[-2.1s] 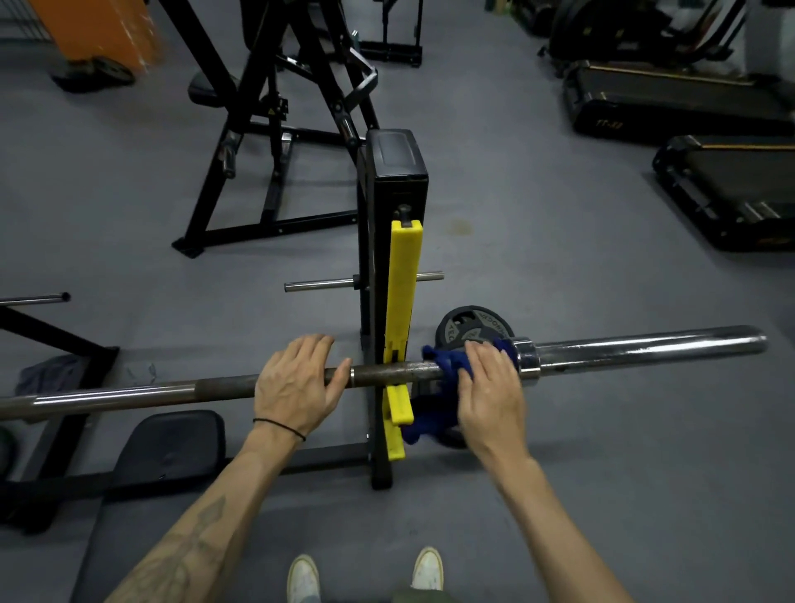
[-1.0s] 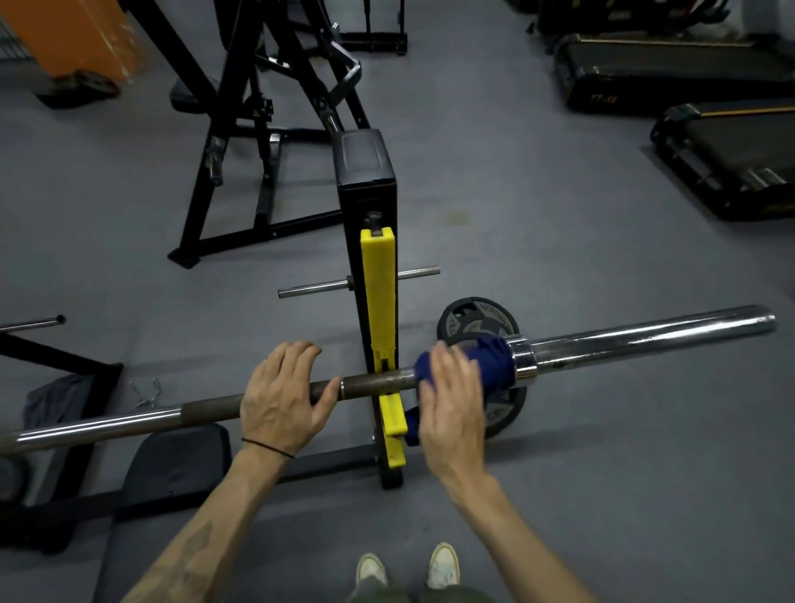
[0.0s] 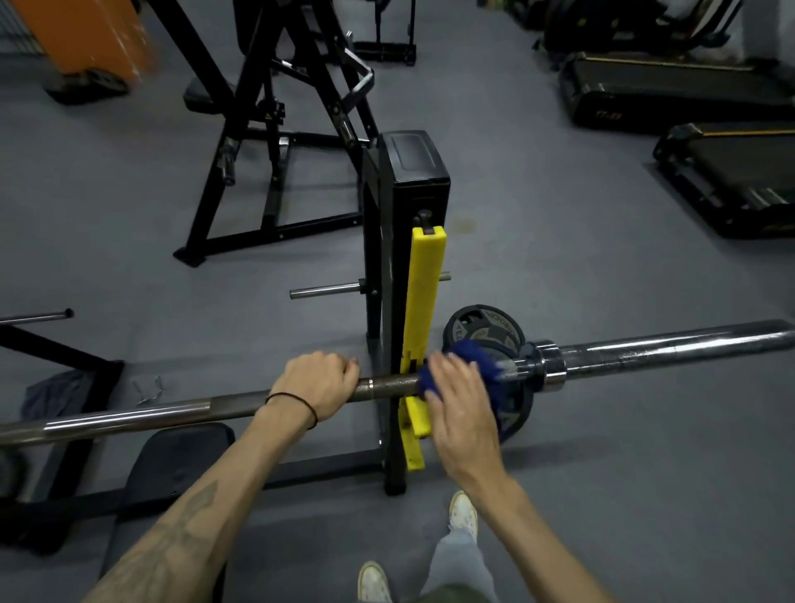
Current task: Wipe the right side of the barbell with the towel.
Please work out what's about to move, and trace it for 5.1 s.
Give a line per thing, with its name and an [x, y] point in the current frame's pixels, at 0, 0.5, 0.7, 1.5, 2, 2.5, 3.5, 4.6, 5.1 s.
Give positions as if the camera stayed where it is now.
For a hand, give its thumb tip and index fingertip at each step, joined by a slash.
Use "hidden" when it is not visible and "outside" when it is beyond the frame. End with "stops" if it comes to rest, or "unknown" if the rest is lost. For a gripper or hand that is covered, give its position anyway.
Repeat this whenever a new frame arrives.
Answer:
blue towel: [470, 370] [471, 376] [445, 392] [460, 384] [447, 386] [464, 389] [463, 381] [435, 378] [467, 394]
left hand: [354, 348]/[335, 381] [366, 360]/[348, 353] [366, 368]/[352, 355] [365, 365]/[346, 374] [366, 367]/[345, 377] [366, 345]/[344, 375] [379, 382]/[374, 336] [378, 381]/[371, 343] [394, 390]/[358, 379]
right hand: [434, 385]/[436, 353] [488, 369]/[496, 341] [468, 389]/[465, 349] [467, 375]/[477, 346] [471, 379]/[467, 345] [474, 370]/[479, 349] [471, 375]/[479, 349] [438, 384]/[436, 355] [497, 363]/[503, 345]

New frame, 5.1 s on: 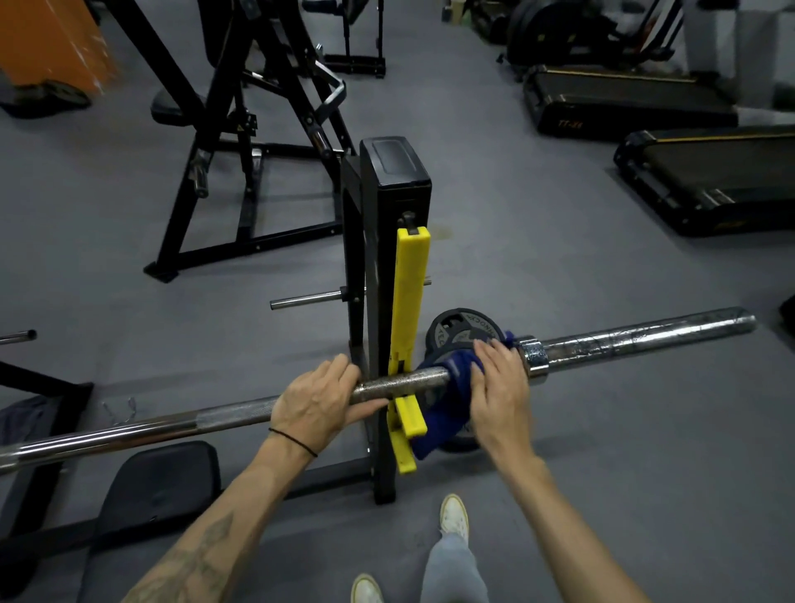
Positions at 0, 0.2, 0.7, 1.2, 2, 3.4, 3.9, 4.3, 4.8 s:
blue towel: [455, 392] [420, 379] [449, 399] [604, 336] [583, 366] [621, 349] [613, 363] [622, 360] [627, 370]
steel barbell: [388, 387] [384, 389] [394, 387] [440, 376] [466, 370] [483, 366] [490, 364] [499, 364] [506, 361]
left hand: [383, 392]/[346, 383] [387, 398]/[346, 388] [366, 383]/[358, 373] [491, 371]/[481, 346] [514, 364]/[494, 335] [550, 362]/[514, 326] [553, 356]/[516, 330] [551, 335]/[504, 336] [569, 349]/[517, 333]
right hand: [482, 359]/[486, 342] [427, 387]/[424, 354] [479, 360]/[470, 350] [665, 291]/[640, 276] [619, 336]/[606, 320] [570, 347]/[570, 323] [548, 361]/[543, 331] [564, 341]/[556, 326] [563, 347]/[548, 333]

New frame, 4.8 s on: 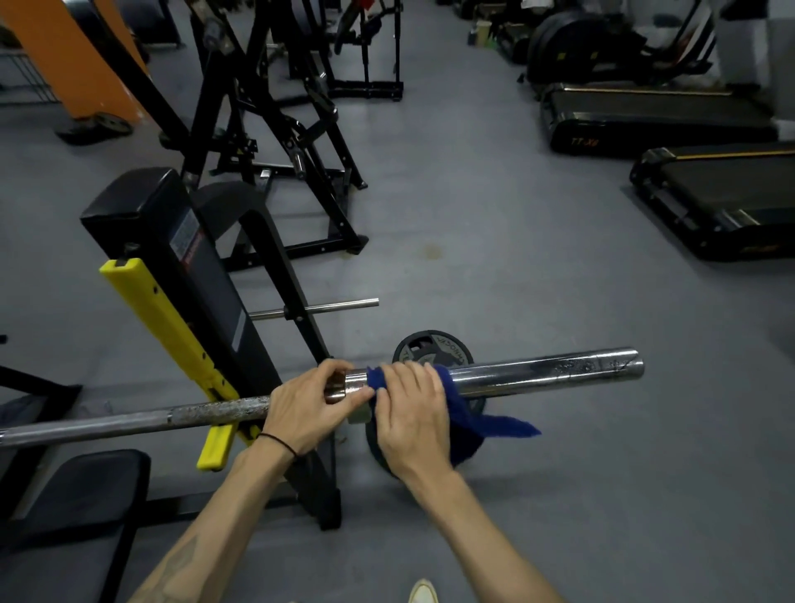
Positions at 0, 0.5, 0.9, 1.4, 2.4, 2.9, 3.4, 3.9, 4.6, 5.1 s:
blue towel: [460, 416] [451, 409] [464, 411] [468, 422] [434, 401] [474, 406] [487, 400] [508, 398] [452, 402] [491, 397]
left hand: [372, 390]/[352, 367] [363, 382]/[355, 369] [360, 375]/[350, 370] [367, 387]/[352, 370] [365, 387]/[354, 369] [371, 399]/[356, 370] [368, 377]/[357, 357] [369, 376]/[359, 366] [375, 388]/[360, 366] [372, 382]/[359, 360]
right hand: [385, 387]/[385, 369] [389, 390]/[393, 368] [389, 386]/[390, 369] [389, 393]/[390, 368] [476, 380]/[485, 358] [491, 382]/[515, 363] [506, 367]/[522, 360] [434, 375]/[454, 356] [482, 375]/[504, 355] [434, 374]/[457, 352]

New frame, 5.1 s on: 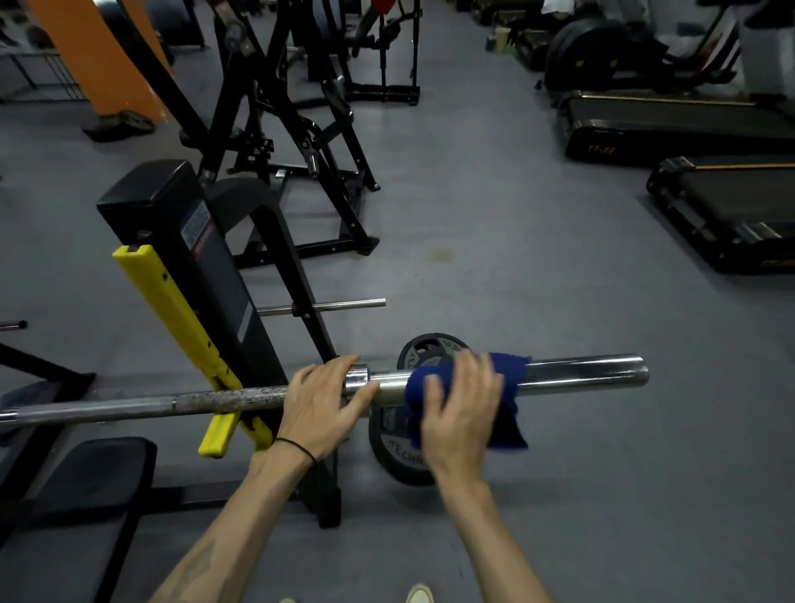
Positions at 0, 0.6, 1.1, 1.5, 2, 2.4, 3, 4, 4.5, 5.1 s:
blue towel: [491, 398] [417, 396] [443, 400] [446, 405] [444, 400] [480, 404] [444, 408] [441, 400] [471, 398] [455, 404]
left hand: [373, 377]/[362, 355] [368, 378]/[364, 363] [369, 384]/[358, 355] [362, 370]/[358, 363] [375, 402]/[359, 357] [364, 367]/[360, 357] [371, 385]/[363, 364] [366, 369]/[361, 365] [371, 381]/[361, 363] [405, 394]/[398, 371]
right hand: [435, 372]/[459, 352] [432, 403]/[440, 363] [481, 379]/[497, 354] [476, 384]/[493, 356] [465, 385]/[493, 358] [429, 386]/[458, 357] [467, 387]/[482, 354] [470, 387]/[480, 353] [493, 371]/[511, 353] [472, 391]/[486, 356]

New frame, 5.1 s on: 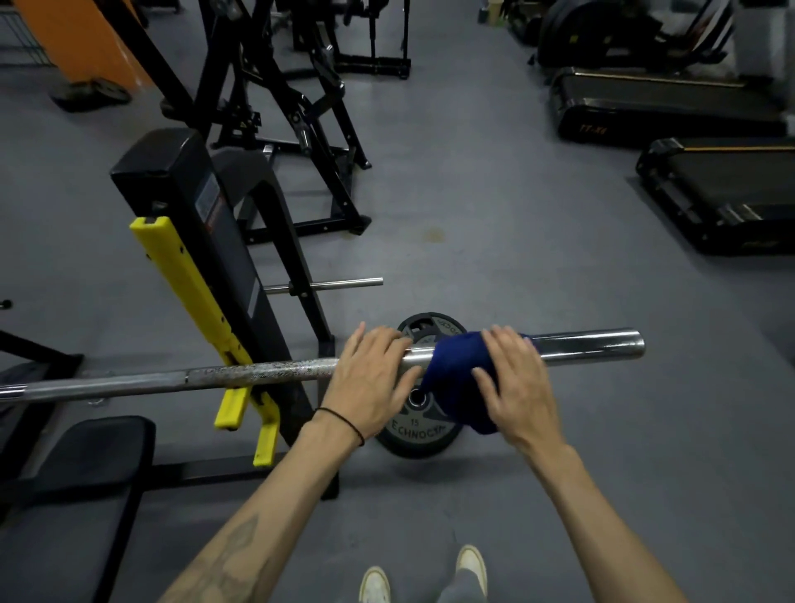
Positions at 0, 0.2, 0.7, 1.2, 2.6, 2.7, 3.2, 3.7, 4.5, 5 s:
blue towel: [462, 377] [511, 371] [517, 363] [489, 365] [503, 358] [517, 359] [524, 364] [520, 364] [515, 369] [531, 373]
steel barbell: [320, 368] [326, 369] [348, 367] [352, 363] [403, 358] [405, 359] [406, 359] [404, 360] [395, 361] [398, 364]
left hand: [417, 367]/[408, 345] [440, 341]/[429, 331] [463, 359]/[427, 330] [461, 357]/[430, 333] [449, 353]/[426, 324] [446, 353]/[425, 326] [444, 351]/[425, 325] [446, 349]/[426, 324] [446, 364]/[429, 330] [453, 380]/[430, 346]
right hand: [480, 364]/[492, 331] [467, 343]/[485, 330] [476, 370]/[483, 332] [515, 359]/[521, 327] [517, 364]/[524, 328] [544, 358]/[553, 326] [541, 350]/[560, 324] [544, 351]/[554, 322] [535, 363]/[547, 327] [556, 350]/[579, 326]

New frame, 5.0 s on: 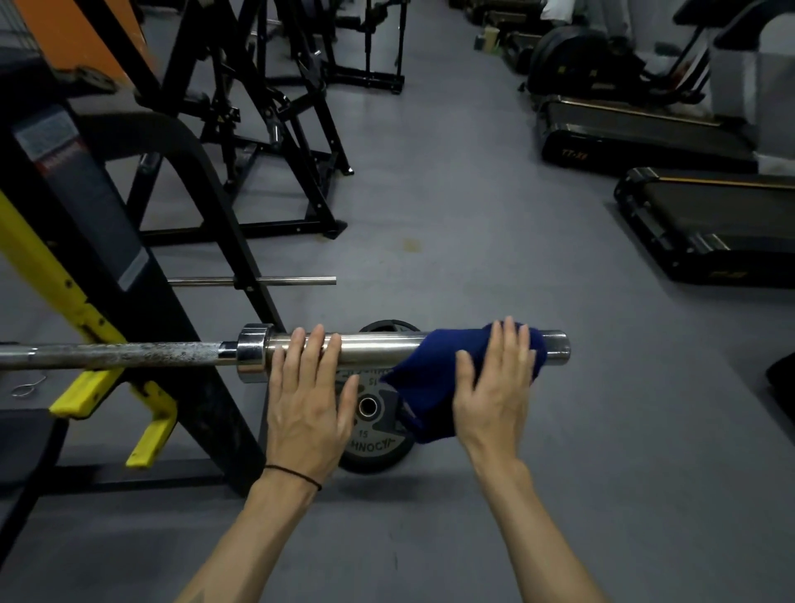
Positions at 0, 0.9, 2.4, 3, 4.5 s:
blue towel: [445, 373] [459, 363] [481, 362] [464, 365] [486, 365]
left hand: [350, 375]/[330, 335] [386, 319]/[365, 298] [385, 317]/[366, 292] [387, 318]/[366, 293] [385, 332]/[368, 299]
right hand: [470, 348]/[502, 325] [451, 340]/[480, 318] [467, 347]/[491, 322] [493, 353]/[506, 319] [508, 350]/[537, 324]

